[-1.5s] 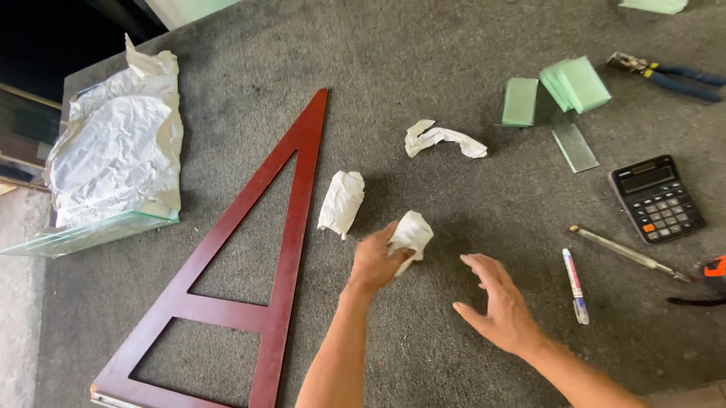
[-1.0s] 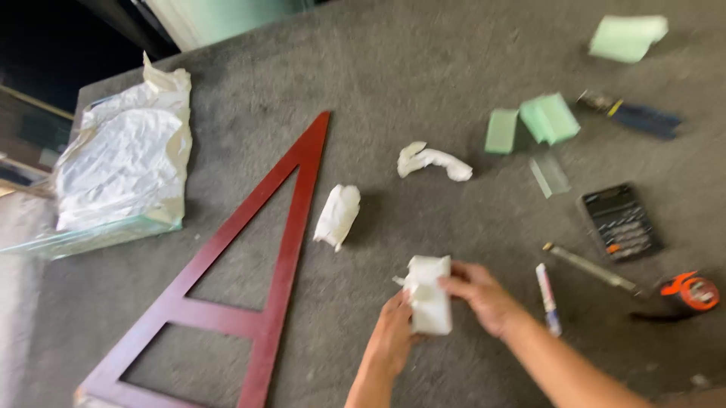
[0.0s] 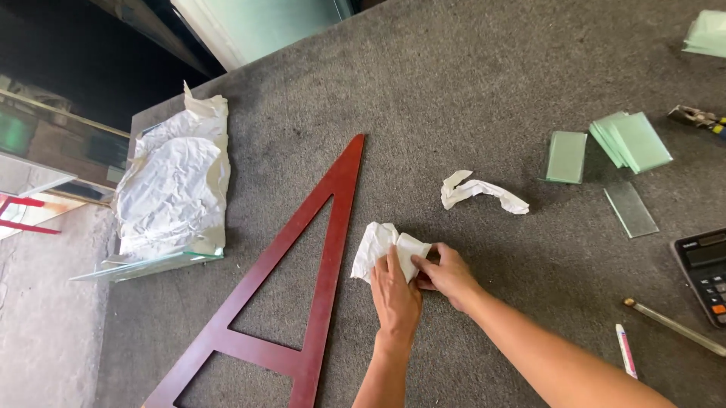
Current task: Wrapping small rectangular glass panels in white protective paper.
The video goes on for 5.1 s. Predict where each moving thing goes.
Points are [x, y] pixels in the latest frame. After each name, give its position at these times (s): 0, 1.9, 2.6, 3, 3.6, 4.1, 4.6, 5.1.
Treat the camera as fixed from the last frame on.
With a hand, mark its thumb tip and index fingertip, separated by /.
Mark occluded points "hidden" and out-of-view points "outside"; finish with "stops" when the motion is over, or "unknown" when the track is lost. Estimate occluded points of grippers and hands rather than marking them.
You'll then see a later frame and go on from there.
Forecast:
white paper-wrapped bundle: [410, 256] hidden hidden hidden hidden [388, 258] stops
large crumpled white paper sheet: hidden [235, 399] [235, 399] [235, 399] outside outside outside [445, 365]
left hand: [411, 285]/[390, 248] outside outside outside outside outside outside outside/[408, 383]

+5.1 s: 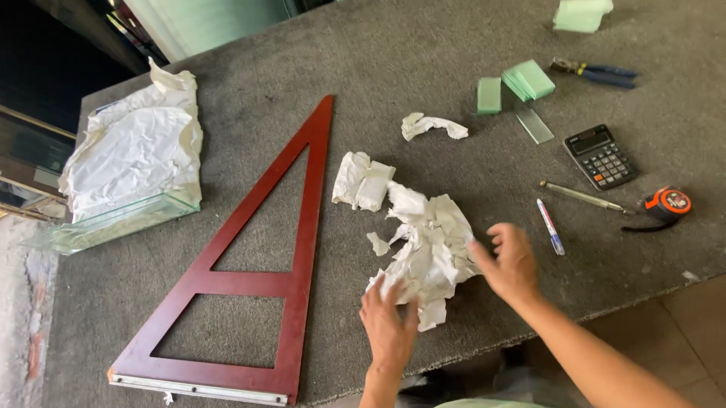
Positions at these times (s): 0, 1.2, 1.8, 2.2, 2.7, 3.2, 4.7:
large crumpled white paper sheet: [429, 252] [434, 268] [453, 248] [451, 254] [449, 242] [415, 245] [454, 221]
white marker pen: [550, 227] [515, 228] [557, 200] [641, 186] hidden hidden hidden
metal glass cutter: [584, 197] [584, 197] [548, 194] [638, 194] [638, 146] stops
left hand: [416, 298]/[402, 280] [409, 284]/[371, 300] [502, 288]/[484, 264] [402, 261]/[381, 261] [414, 240]/[411, 242] [360, 236]/[376, 233] [391, 241]/[373, 227]
right hand: [470, 242]/[489, 232] [516, 242]/[525, 236] [553, 211]/[566, 209] [612, 157]/[619, 160] [479, 232]/[472, 197] [471, 198]/[469, 197] [482, 190]/[480, 185]

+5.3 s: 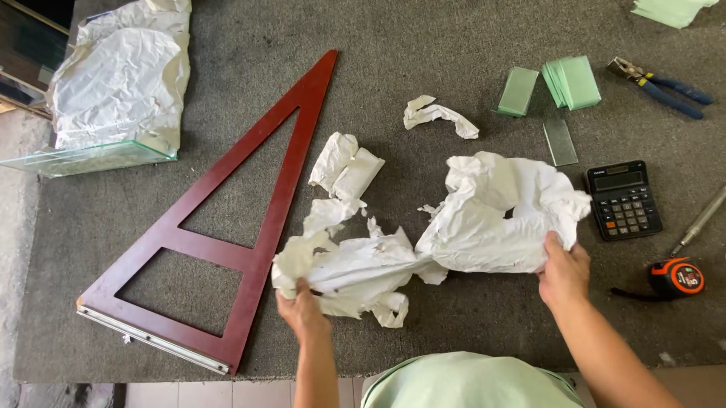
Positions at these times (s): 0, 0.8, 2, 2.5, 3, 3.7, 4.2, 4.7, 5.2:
large crumpled white paper sheet: [501, 218] [505, 234] [440, 230] [470, 227] [473, 220] [478, 222] [480, 231] [469, 234] [468, 231]
ragged white paper sheet: [346, 272] [291, 295] stops
left hand: [300, 280]/[289, 273] [381, 245]/[374, 226] [376, 250]/[350, 243] [401, 219]/[372, 200] [458, 275]/[418, 224] [461, 297]/[411, 245] [390, 292]/[378, 293] [398, 280]/[373, 268] [391, 201]/[385, 199]
right hand: [553, 233]/[556, 232] [553, 197]/[552, 191] [508, 177]/[515, 168] [558, 191]/[595, 161] [456, 221]/[450, 187] [442, 203]/[434, 171] [402, 246]/[382, 220] [422, 286]/[403, 261] [422, 290]/[403, 264]

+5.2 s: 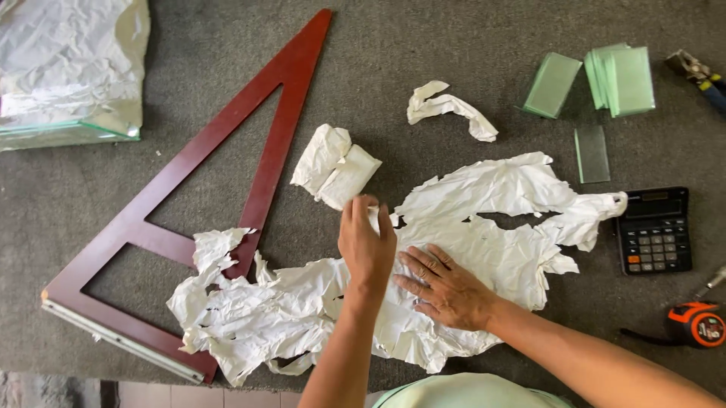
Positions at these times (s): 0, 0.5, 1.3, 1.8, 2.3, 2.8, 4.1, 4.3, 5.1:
large crumpled white paper sheet: [471, 252] [466, 259] [425, 258] [446, 255] [448, 268] [461, 270] [449, 296] [438, 288] [443, 282]
black calculator: [653, 231] [653, 231] [653, 231] [644, 213] outside outside stops
left hand: [387, 211]/[379, 207] [435, 278]/[404, 240] [431, 280]/[418, 241] [514, 323]/[501, 270] [519, 293]/[520, 284] [535, 320]/[532, 299] [442, 252]/[412, 233] [477, 304]/[454, 255] [433, 257]/[415, 246]
right hand: [412, 307]/[394, 278] [454, 241]/[442, 210] [440, 326]/[436, 290] [609, 231]/[681, 195] unknown

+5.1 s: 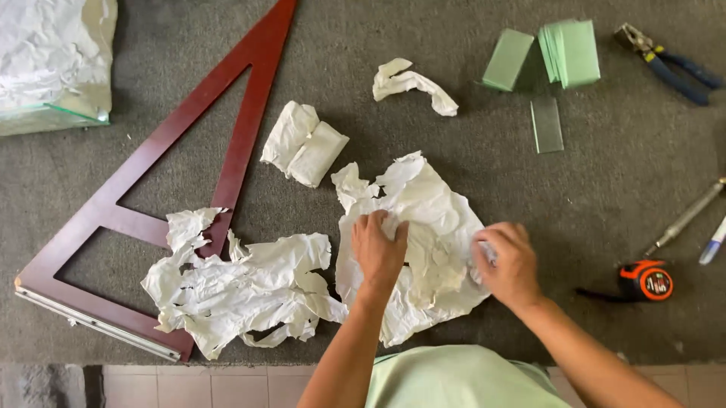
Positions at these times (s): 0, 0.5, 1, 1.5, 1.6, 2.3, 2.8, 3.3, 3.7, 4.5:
large crumpled white paper sheet: [414, 249] [412, 257] [412, 252] [405, 251] [407, 252] [430, 201] [438, 209] [442, 214] stops
stack of small glass panels: [573, 53] [573, 53] [573, 53] [573, 53] [573, 53] [573, 53] [573, 53] [563, 24] [593, 67] [422, 274]
left hand: [404, 226]/[386, 216] [394, 221]/[375, 212] [422, 278]/[405, 262] [440, 295]/[399, 244] [438, 294]/[398, 242] [478, 222]/[450, 176] [471, 240]/[443, 191] [432, 248]/[422, 229] [469, 217]/[453, 196] [429, 277]/[421, 253]
right hand: [473, 247]/[473, 239] [446, 254]/[452, 248] [425, 259]/[426, 226] [424, 224]/[429, 197] [424, 202]/[444, 179] [452, 180]/[462, 137] [528, 118]/[561, 82] [547, 47]/[584, 45] [566, 78]/[582, 71] [443, 280]/[456, 248]

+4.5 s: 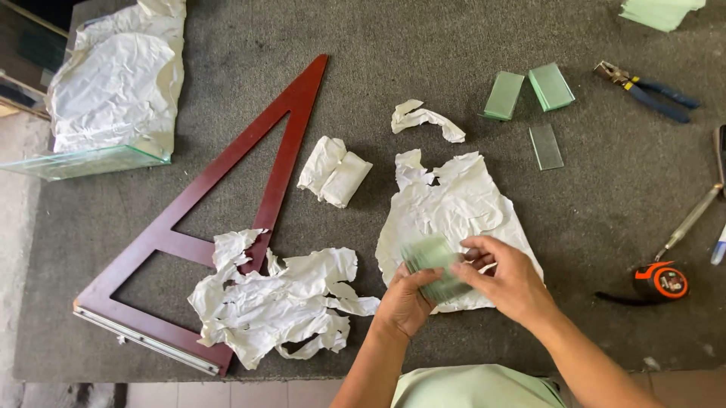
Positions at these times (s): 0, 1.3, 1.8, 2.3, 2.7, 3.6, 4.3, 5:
stack of small glass panels: [436, 269] [419, 266] [424, 261] [428, 260] [431, 262] [435, 266] [441, 267] [439, 273]
left hand: [442, 273]/[434, 254] [412, 268]/[414, 245] [406, 262]/[415, 241] [396, 255]/[410, 240] [394, 250]/[414, 243] [401, 243]/[422, 250] [403, 232]/[415, 250] [447, 250]/[431, 272]
right hand: [455, 271]/[465, 246] [441, 264]/[434, 250] [448, 256]/[440, 248] [458, 255]/[452, 251] [445, 253]/[440, 251] [426, 252]/[424, 247] [426, 245]/[431, 238] [430, 302]/[442, 242]

